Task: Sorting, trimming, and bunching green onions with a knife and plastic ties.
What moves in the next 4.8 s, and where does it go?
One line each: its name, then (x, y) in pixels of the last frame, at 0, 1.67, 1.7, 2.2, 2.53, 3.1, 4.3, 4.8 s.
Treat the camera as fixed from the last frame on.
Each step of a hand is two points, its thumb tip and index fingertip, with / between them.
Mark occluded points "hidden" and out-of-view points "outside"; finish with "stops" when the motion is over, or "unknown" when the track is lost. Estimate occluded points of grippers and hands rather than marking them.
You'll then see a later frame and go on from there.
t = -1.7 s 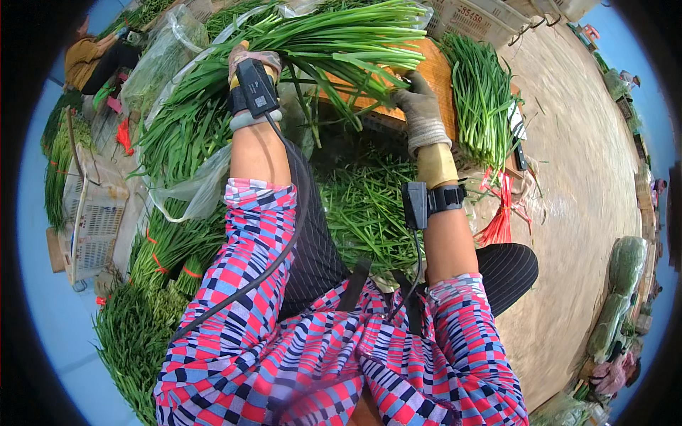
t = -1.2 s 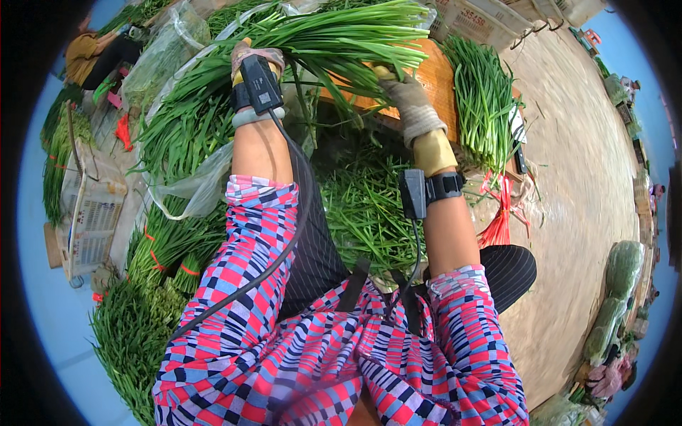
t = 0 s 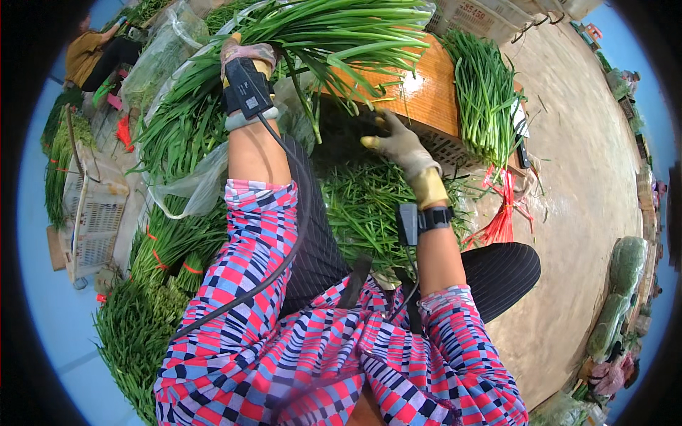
bunch of green onions: (320, 30) (317, 26) (308, 29) (305, 84) (309, 104) (292, 101) (244, 91) (371, 77)
left hand: (228, 46)/(259, 39) (213, 32)/(232, 21) (205, 33)/(223, 21) (204, 37)/(219, 24) (197, 33)/(214, 18) (176, 49)/(197, 7) (131, 95)/(140, 74) outside
right hand: (363, 141)/(381, 112) (398, 122)/(391, 127) (402, 131)/(394, 136) (406, 102)/(396, 90) (437, 107)/(403, 115) (460, 93)/(443, 88) (393, 128)/(386, 108) (466, 71)/(409, 70)

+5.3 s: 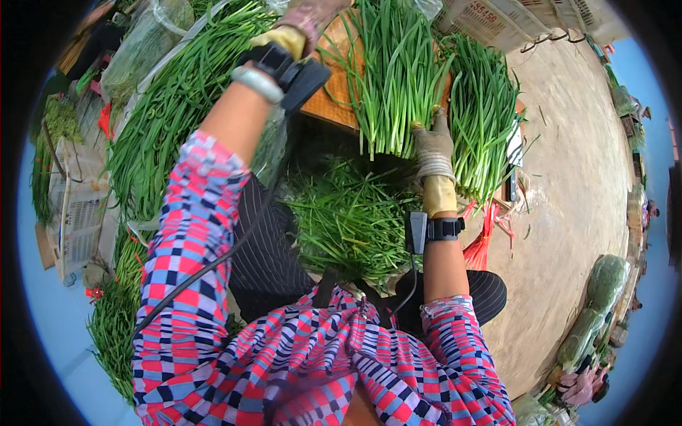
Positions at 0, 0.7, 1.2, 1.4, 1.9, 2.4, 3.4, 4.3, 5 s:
bunch of green onions: (396, 77) (403, 78) (397, 79) (412, 80) (406, 78) stops
left hand: (349, 8)/outside (375, 103)/(372, 89) (351, 91)/(352, 76) (410, 105)/(377, 71) (404, 105)/(361, 66) (397, 109)/(374, 62) (396, 110)/(362, 62) (388, 94)/(361, 59) (383, 92)/(359, 63)
right hand: (415, 124)/(437, 110) (376, 147)/(388, 131) (417, 158)/(426, 137) (435, 148)/(434, 148) (412, 168)/(416, 163) (388, 235)/(386, 227) (393, 208)/(400, 198) (406, 131)/(417, 122) (413, 148)/(418, 144)

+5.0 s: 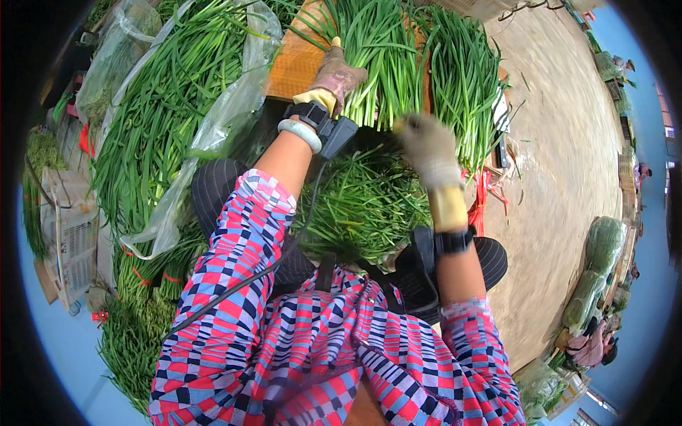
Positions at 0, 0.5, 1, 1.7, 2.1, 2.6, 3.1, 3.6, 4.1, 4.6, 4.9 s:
bunch of green onions: (378, 59) (380, 60) (389, 59) (384, 53) (382, 49) (380, 43) (373, 47) (363, 41) (360, 45) (350, 45) (358, 49)
left hand: (360, 74)/(332, 48) (373, 69)/(329, 37) (381, 84)/(354, 36) (380, 85)/(351, 40) (376, 84)/(347, 40) (377, 83)/(352, 39) (353, 53)/(304, 40) (371, 58)/(339, 50) (364, 68)/(351, 58) (359, 58)/(352, 52) (318, 54)/(312, 53)
right hand: (396, 127)/(401, 122) (377, 169)/(386, 165) (394, 133)/(396, 135) (393, 126)/(397, 130) (369, 174)/(372, 176) (416, 110)/(425, 109) (414, 91)/(425, 90) (393, 78)/(413, 71) (339, 15)/(343, 13) (349, 8)/(347, 9) outside

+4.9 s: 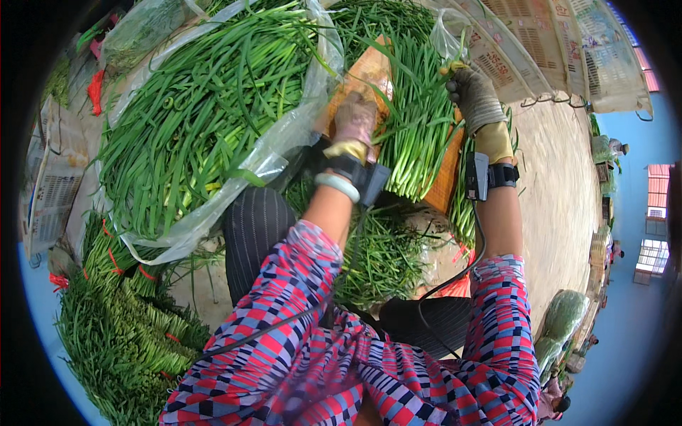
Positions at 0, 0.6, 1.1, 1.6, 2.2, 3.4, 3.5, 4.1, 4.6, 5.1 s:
bunch of green onions: (418, 117) (418, 117) (418, 117) (415, 120) (423, 116) (456, 108) (462, 105) (523, 187) (480, 160) hidden
large bunch of green onions: (465, 197) (465, 197) (465, 197) (465, 197) (465, 197) (465, 197) (465, 197) (465, 197) (465, 197) (534, 215)
left hand: (373, 102)/(367, 98) (380, 127)/(381, 123) (383, 135)/(387, 125) (352, 242)/(349, 237) (392, 137)/(374, 131) (458, 116)/(455, 107) (462, 126)/(461, 113) (553, 184)/(548, 162) (492, 172)/(463, 154) (498, 118)/(486, 96)
right hand: (456, 66)/(449, 63) (469, 86)/(476, 82) (424, 117)/(420, 121) (429, 155)/(434, 162) (405, 164)/(410, 155) (450, 115)/(456, 101) (449, 114)/(466, 95) (526, 176)/(523, 155) (477, 178)/(489, 178) (482, 184)/(500, 187)

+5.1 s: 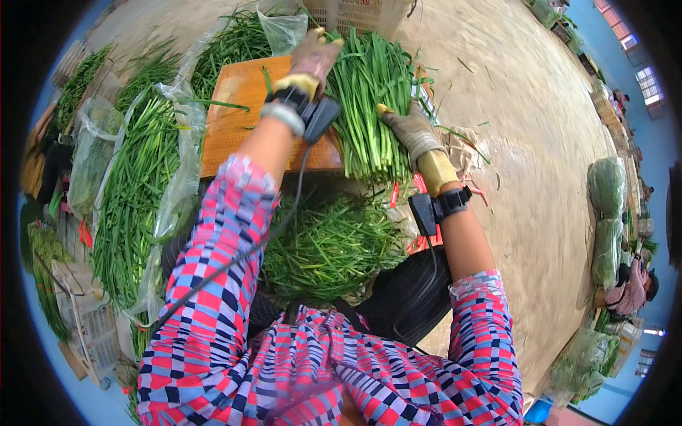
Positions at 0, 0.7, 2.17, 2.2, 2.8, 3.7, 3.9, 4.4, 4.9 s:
large bunch of green onions: (371, 101) (364, 100) (323, 116) (320, 118) (330, 118) (308, 122) (308, 122) (308, 122) (324, 116)
red plastic tie: hidden hidden (376, 118) (376, 118) (376, 138) (388, 131) (266, 213) (287, 167) (294, 101)
left hand: (340, 45)/(324, 37) (238, 108)/(222, 106) (296, 127)/(326, 100) (296, 127)/(328, 99) (304, 126)/(319, 94) (293, 173)/(303, 143) (267, 207)/(288, 204) (271, 166)/(275, 174) (309, 126)/(303, 123)
right hand: (378, 112)/(415, 102) (377, 115)/(408, 102) (327, 121)/(346, 117) (330, 122)/(348, 116) (323, 196)/(314, 198) (420, 251)/(406, 245) (371, 253)/(372, 257) (382, 173)/(384, 173) (359, 137)/(364, 135)

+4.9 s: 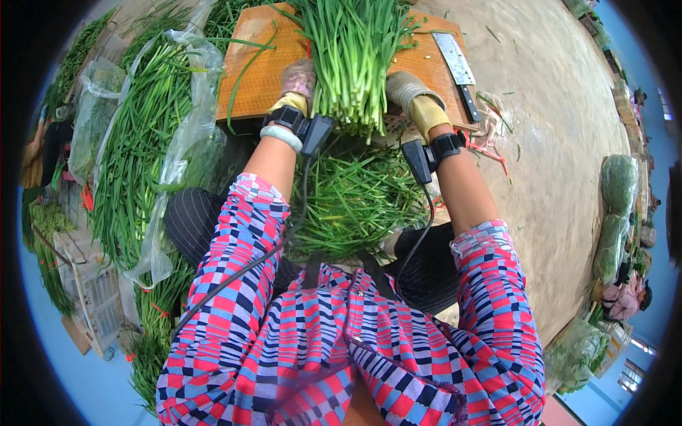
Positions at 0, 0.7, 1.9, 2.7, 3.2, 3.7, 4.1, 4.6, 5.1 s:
large bunch of green onions: (352, 59) (343, 77) (330, 57) (327, 64) (333, 61) (327, 65) (332, 63) (327, 62) (344, 66)
red plastic tie: (309, 49) (292, 94) (349, 53) (352, 59) (358, 56) (356, 74) (361, 71) (358, 73) (355, 75)
small handful of green onions: hidden hidden hidden hidden hidden (397, 62) (392, 59) (404, 41) (468, 41)
left hand: (324, 76)/(317, 73) (287, 85)/(283, 93) (352, 63)/(345, 68) (355, 68)/(344, 69) (361, 64)/(350, 67) (356, 84)/(342, 77) (363, 76)/(346, 73) (357, 78)/(345, 73) (356, 80)/(345, 71)
right hand: (379, 89)/(383, 88) (405, 114)/(407, 118) (373, 75)/(378, 79) (359, 103)/(393, 95) (377, 94)/(393, 84) (397, 83)/(398, 81) (366, 95)/(394, 77) (417, 58)/(416, 54) (455, 89)/(459, 78)

